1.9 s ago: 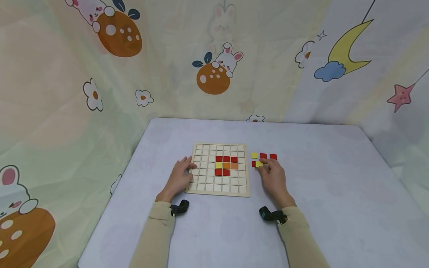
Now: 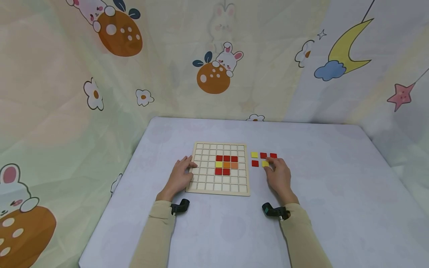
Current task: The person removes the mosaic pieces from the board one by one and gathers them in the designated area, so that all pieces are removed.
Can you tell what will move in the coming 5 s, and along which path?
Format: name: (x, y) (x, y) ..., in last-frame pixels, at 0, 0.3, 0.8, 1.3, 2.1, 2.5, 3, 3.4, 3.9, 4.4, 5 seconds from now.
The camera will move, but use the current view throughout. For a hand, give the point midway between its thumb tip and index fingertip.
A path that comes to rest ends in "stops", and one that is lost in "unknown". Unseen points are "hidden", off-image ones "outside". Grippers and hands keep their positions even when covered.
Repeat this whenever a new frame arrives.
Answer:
red square tile: (226, 172) (226, 172) (226, 172) (226, 172) (226, 171) (226, 172) (226, 171) (226, 172) (226, 172) (231, 170) (242, 167)
right hand: (269, 163) (267, 162) (257, 165) (239, 170) (228, 172) (227, 173) (227, 173) (227, 173) (227, 172) (231, 169) (243, 167)

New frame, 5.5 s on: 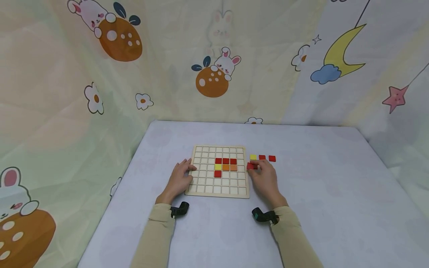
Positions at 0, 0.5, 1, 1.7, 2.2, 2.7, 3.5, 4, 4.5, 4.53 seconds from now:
red square tile: (250, 166) (259, 165) (268, 164) (274, 167) stops
right hand: (251, 167) (262, 164) (271, 164) (279, 167) (279, 167) (279, 167) (267, 164) (247, 168) (231, 174) (230, 174)

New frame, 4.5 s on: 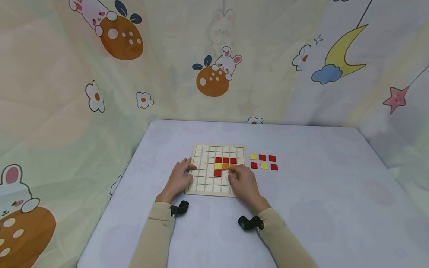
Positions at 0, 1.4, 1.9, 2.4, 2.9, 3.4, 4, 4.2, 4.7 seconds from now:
red square tile: (218, 173) (218, 173) (218, 173) (225, 170) (238, 167) (250, 167) (255, 170) (255, 171) (255, 174)
right hand: (230, 173) (219, 175) (219, 174) (226, 171) (240, 167) (252, 167) (258, 170) stops

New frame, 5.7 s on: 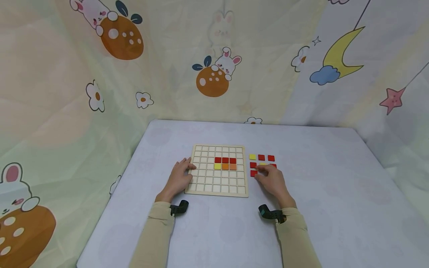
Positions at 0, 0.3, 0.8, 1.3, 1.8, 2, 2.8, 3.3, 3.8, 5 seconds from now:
light orange square tile: (233, 167) (233, 167) (233, 167) (232, 166) (233, 167) (232, 167) (236, 167) (242, 170) (253, 172) (265, 174)
right hand: (258, 172) (254, 168) (239, 168) (234, 168) (233, 167) (233, 167) (237, 168) (243, 170) (254, 172) (267, 174)

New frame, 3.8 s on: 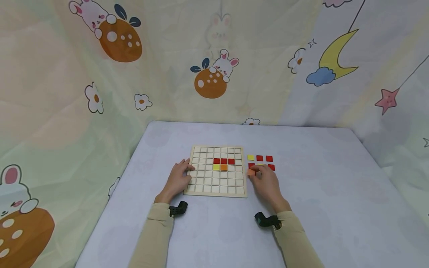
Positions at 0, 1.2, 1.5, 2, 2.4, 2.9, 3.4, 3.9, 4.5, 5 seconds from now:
light orange square tile: (251, 173) (263, 174) stops
right hand: (253, 173) (265, 175) (265, 174) (264, 172) (256, 172) (241, 174) (228, 172) (226, 169) stops

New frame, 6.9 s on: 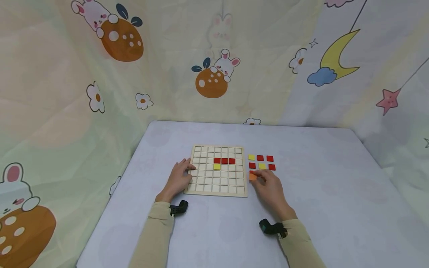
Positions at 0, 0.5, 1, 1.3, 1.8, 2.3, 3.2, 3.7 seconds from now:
right hand: (255, 178) (257, 182) (256, 184) (256, 185) (256, 182) (240, 179) (220, 168) (219, 167)

